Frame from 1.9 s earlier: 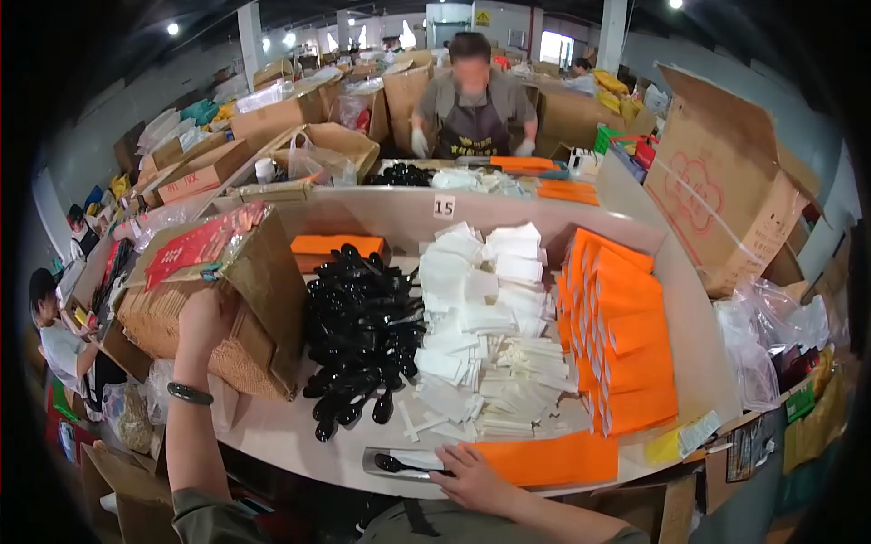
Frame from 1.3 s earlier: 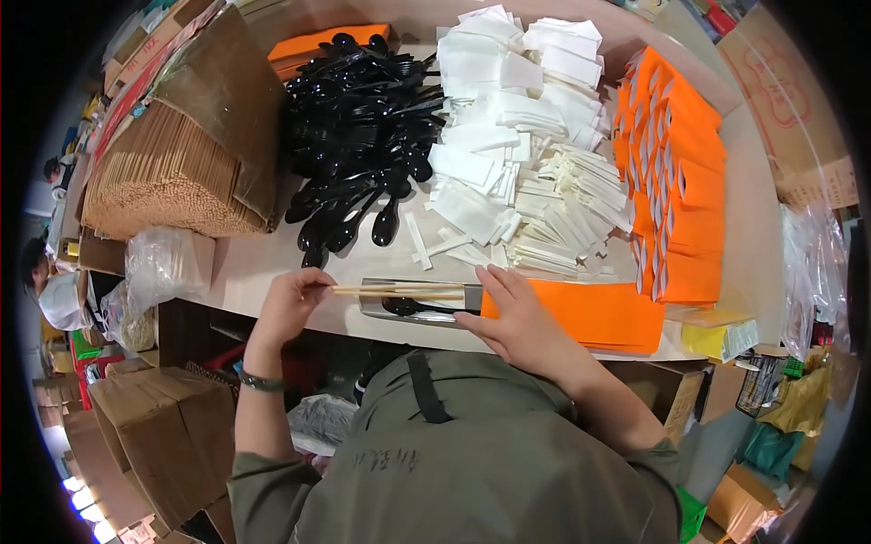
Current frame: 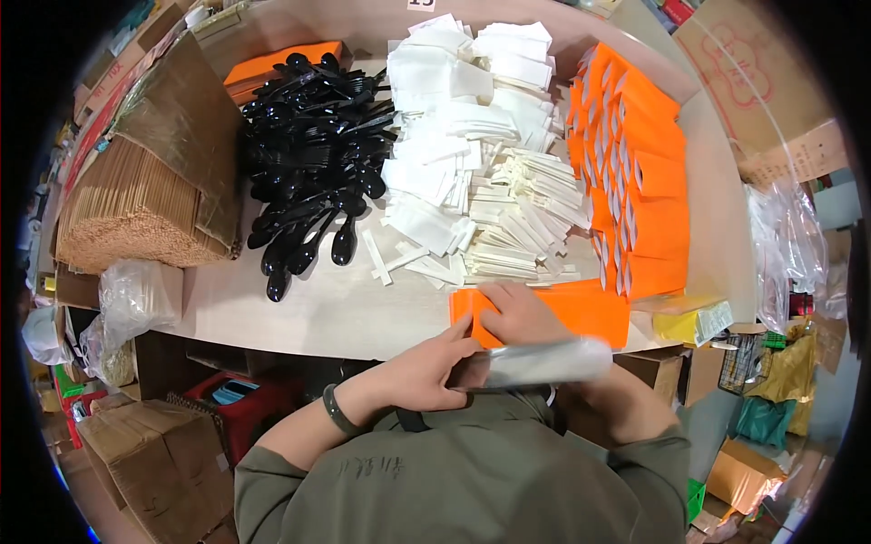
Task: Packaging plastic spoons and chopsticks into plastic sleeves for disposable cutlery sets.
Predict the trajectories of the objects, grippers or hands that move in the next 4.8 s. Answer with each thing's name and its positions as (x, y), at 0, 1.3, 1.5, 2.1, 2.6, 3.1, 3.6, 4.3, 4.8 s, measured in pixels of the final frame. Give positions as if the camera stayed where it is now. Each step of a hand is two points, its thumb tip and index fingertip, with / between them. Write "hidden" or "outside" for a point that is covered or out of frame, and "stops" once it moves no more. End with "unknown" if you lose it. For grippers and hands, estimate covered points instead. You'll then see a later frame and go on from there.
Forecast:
metal loading scoop: (533, 364) (375, 327) (375, 327) (375, 327) (375, 327) (375, 327) (375, 327) (375, 327) (396, 324)
orange plastic sleeve: (547, 313) (518, 317) (518, 317) (518, 317) (519, 318) (525, 311) (536, 308) (527, 306) (523, 318)
pair of wooden chopsticks: hidden hidden hidden hidden hidden hidden hidden (351, 315) (390, 314)
black plastic spoon: hidden hidden hidden (324, 217) (307, 209) (333, 269) (363, 328) (363, 328) (395, 328)
white napkin with toothpick packet: hidden (429, 221) (431, 232) (364, 327) (385, 323) (385, 323) (385, 323) (385, 323) hidden
left hand: (462, 395)/(485, 356) (289, 222)/(288, 207) (301, 223)/(297, 210) (315, 225)/(312, 212) (290, 224)/(289, 211) (385, 349)/(387, 332) (163, 174)/(160, 178) (293, 324)/(293, 319) (388, 322)/(360, 299)
right hand: (484, 350)/(484, 319) (451, 243)/(454, 242) (449, 249)/(457, 246) (387, 338)/(389, 325) (429, 339)/(431, 322) (427, 353)/(409, 341) (419, 348)/(404, 333) (441, 343)/(418, 328) (433, 346)/(420, 306)

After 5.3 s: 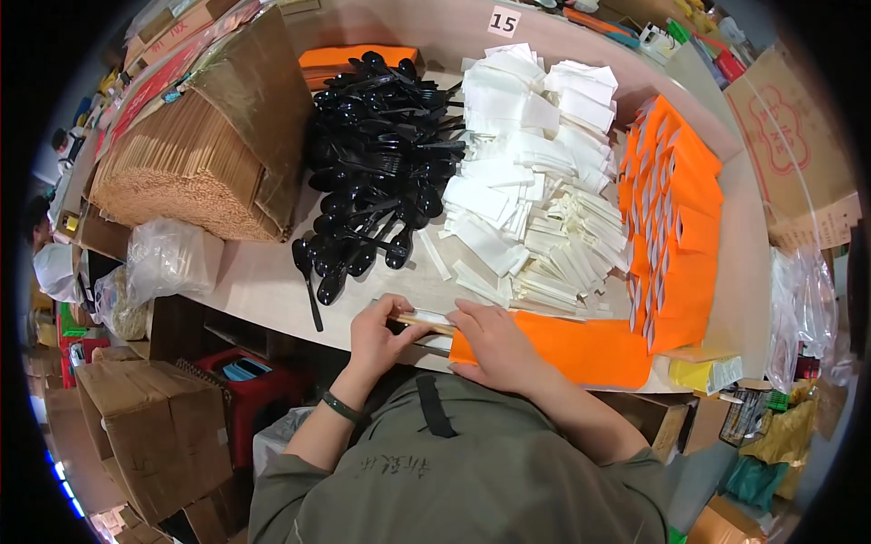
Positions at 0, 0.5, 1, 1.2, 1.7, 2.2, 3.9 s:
metal loading scoop: (430, 333) (414, 312) (480, 296) (517, 314) (478, 320) (425, 337) (425, 337)
orange plastic sleeve: (554, 348) (557, 348) (664, 302) hidden hidden hidden hidden
orange plastic sleeve: hidden hidden (567, 348) (567, 348) (586, 352) (556, 345) (569, 347)
left hand: (428, 331)/(404, 317) (456, 332)/(454, 308) (418, 326)/(409, 301) (463, 378)/(468, 342) (425, 355)/(424, 314) (317, 309)/(317, 275) (414, 335)/(411, 330)
right hand: (456, 368)/(451, 324) (463, 360)/(468, 329) (565, 292)/(581, 292) (565, 356)/(572, 335) (504, 336)/(518, 343) (549, 286)/(556, 278) (469, 357)/(460, 341)

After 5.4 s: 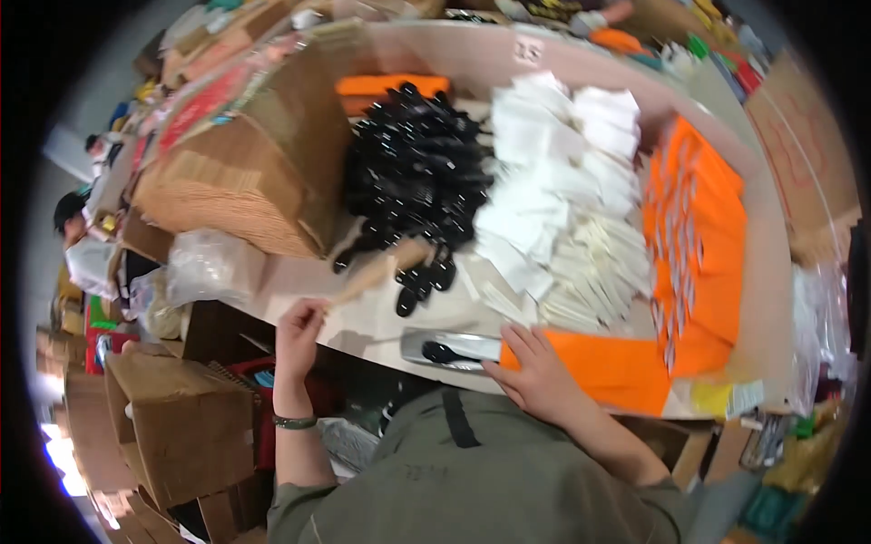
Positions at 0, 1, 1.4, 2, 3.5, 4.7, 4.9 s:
metal loading scoop: (455, 351) (482, 353) (574, 385) (499, 360) (463, 345) stops
orange plastic sleeve: (588, 366) (596, 367) (635, 380) hidden hidden hidden hidden
orange plastic sleeve: hidden hidden hidden (609, 382) (580, 374) (588, 369) (587, 366)
black plastic spoon: hidden hidden hidden hidden (416, 236) (469, 345) (469, 345)
white napkin with toothpick packet: hidden hidden hidden hidden (487, 296) (472, 340) (476, 342)
left hand: (322, 307)/(326, 304) (472, 358)/(479, 327) (526, 415)/(528, 385) (461, 379)/(463, 348) (410, 253)/(403, 240) (373, 277)/(370, 266) (257, 176)/(253, 174)
right hand: (505, 382)/(490, 364) (507, 378)/(508, 361) (558, 377)/(562, 364) (541, 358)/(550, 359) (505, 314)/(508, 314) (486, 373)/(475, 352) (484, 369)/(475, 347)

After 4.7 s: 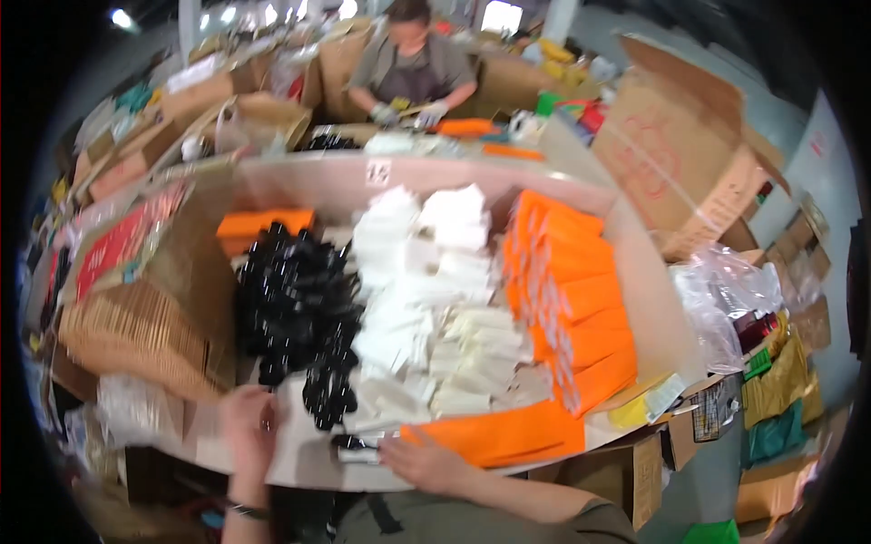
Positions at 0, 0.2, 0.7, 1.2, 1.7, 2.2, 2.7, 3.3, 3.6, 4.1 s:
metal loading scoop: (365, 447) (365, 447) (365, 447) (365, 447) (366, 439) (399, 411) (399, 428) (371, 462) stops
orange plastic sleeve: (494, 437) (492, 434) (493, 434) (497, 433) (499, 442) (592, 353) hidden hidden hidden hidden
orange plastic sleeve: hidden hidden hidden hidden hidden (503, 438) (510, 437) (478, 445) stops
white napkin with toothpick packet: hidden hidden hidden hidden hidden hidden hidden hidden (388, 354) (360, 450)
left hand: (273, 407)/(268, 398) (156, 320)/(152, 318) (129, 335)/(129, 330) (299, 445)/(301, 443) (412, 464)/(399, 438) (370, 465)/(358, 444) (380, 478)/(367, 454) (333, 439)/(319, 409) (287, 407)/(279, 393) (280, 425)/(275, 420)
right hand: (402, 469)/(385, 453) (399, 466)/(384, 449) (407, 470)/(396, 452) (418, 467)/(401, 453) (417, 468)/(412, 444) (502, 401)/(509, 383) (442, 456)/(461, 448) (388, 431)/(392, 426) (397, 361)/(402, 359) (389, 443)/(393, 441)

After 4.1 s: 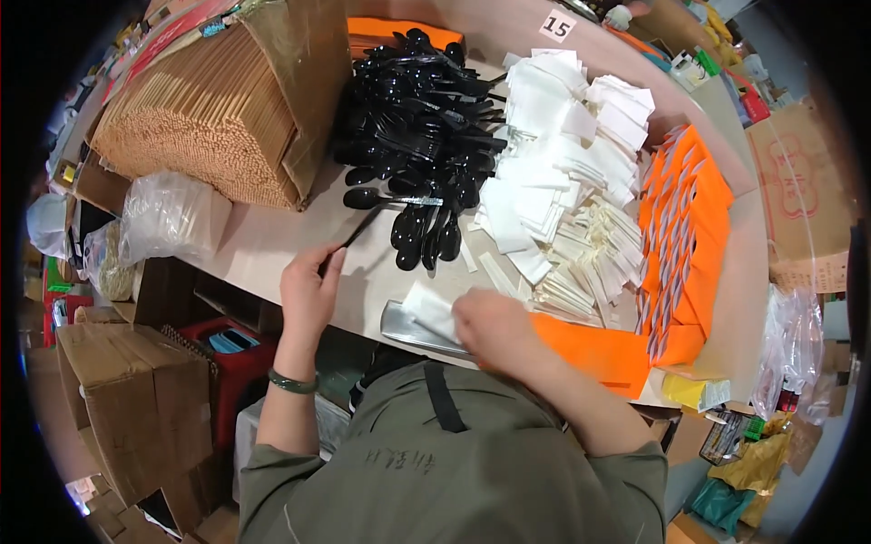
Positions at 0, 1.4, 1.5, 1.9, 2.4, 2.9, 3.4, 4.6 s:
metal loading scoop: (425, 330) (425, 330) (425, 330) (425, 330) (419, 300) (483, 294) (491, 301) (439, 341)
orange plastic sleeve: (578, 351) (581, 352) (584, 351) (578, 348) (573, 355) (686, 319) hidden hidden
orange plastic sleeve: hidden hidden hidden hidden hidden (580, 355) (588, 355) (561, 355)
black plastic spoon: (348, 239) (425, 327) (425, 327) (425, 327) hidden hidden hidden hidden
white napkin with toothpick packet: (431, 311) (458, 325) (458, 325) (458, 325) hidden hidden hidden hidden
left hand: (342, 260)/(337, 253) (176, 101)/(180, 95) (160, 148)/(167, 149) (336, 299)/(337, 296) (460, 331)/(454, 311) (437, 339)/(428, 314) (449, 350)/(447, 324) (371, 225)/(371, 208)
right hand: (466, 313)/(470, 311) (462, 368)/(455, 342) (467, 366)/(459, 338) (485, 360)/(465, 338) (479, 357)/(485, 326) (588, 313)/(602, 299) (520, 351)/(540, 349) (488, 270)/(490, 271)

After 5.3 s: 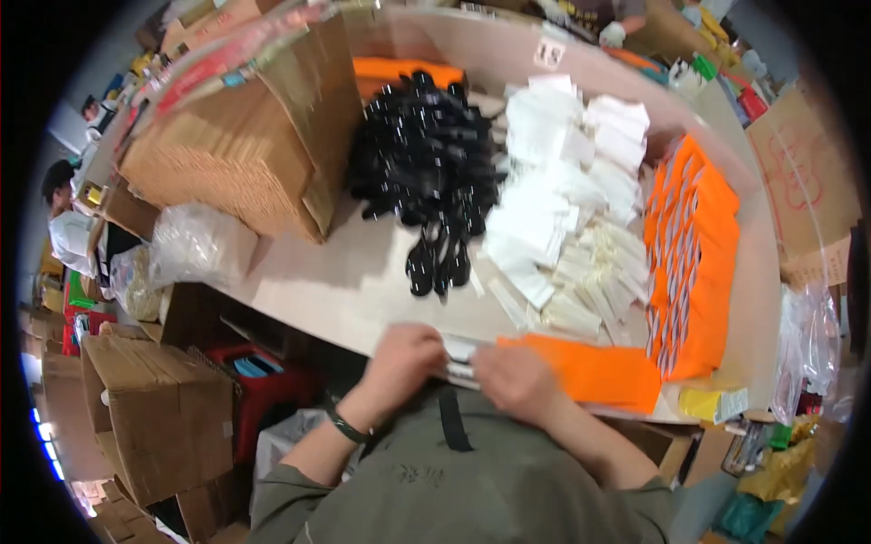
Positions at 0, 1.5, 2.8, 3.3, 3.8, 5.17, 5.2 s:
metal loading scoop: (459, 362) (457, 356) (481, 337) (444, 354) stops
orange plastic sleeve: hidden hidden (609, 373) (576, 373) stops
black plastic spoon: hidden hidden hidden hidden (416, 256) (419, 310) (420, 310)
white napkin with toothpick packet: hidden hidden (523, 277) (523, 277) (523, 277) (440, 346) (443, 350)
left hand: (438, 355)/(437, 351) (450, 340)/(429, 321) (461, 371)/(451, 332) (463, 337)/(455, 289) (411, 254)/(412, 244) (410, 320)/(411, 313) (410, 320)/(411, 313)
right hand: (480, 380)/(477, 363) (483, 381)/(490, 351) (531, 356)/(542, 358) (577, 318)/(584, 317) (558, 300)/(562, 300) (442, 342)/(453, 337) (445, 337)/(453, 331)

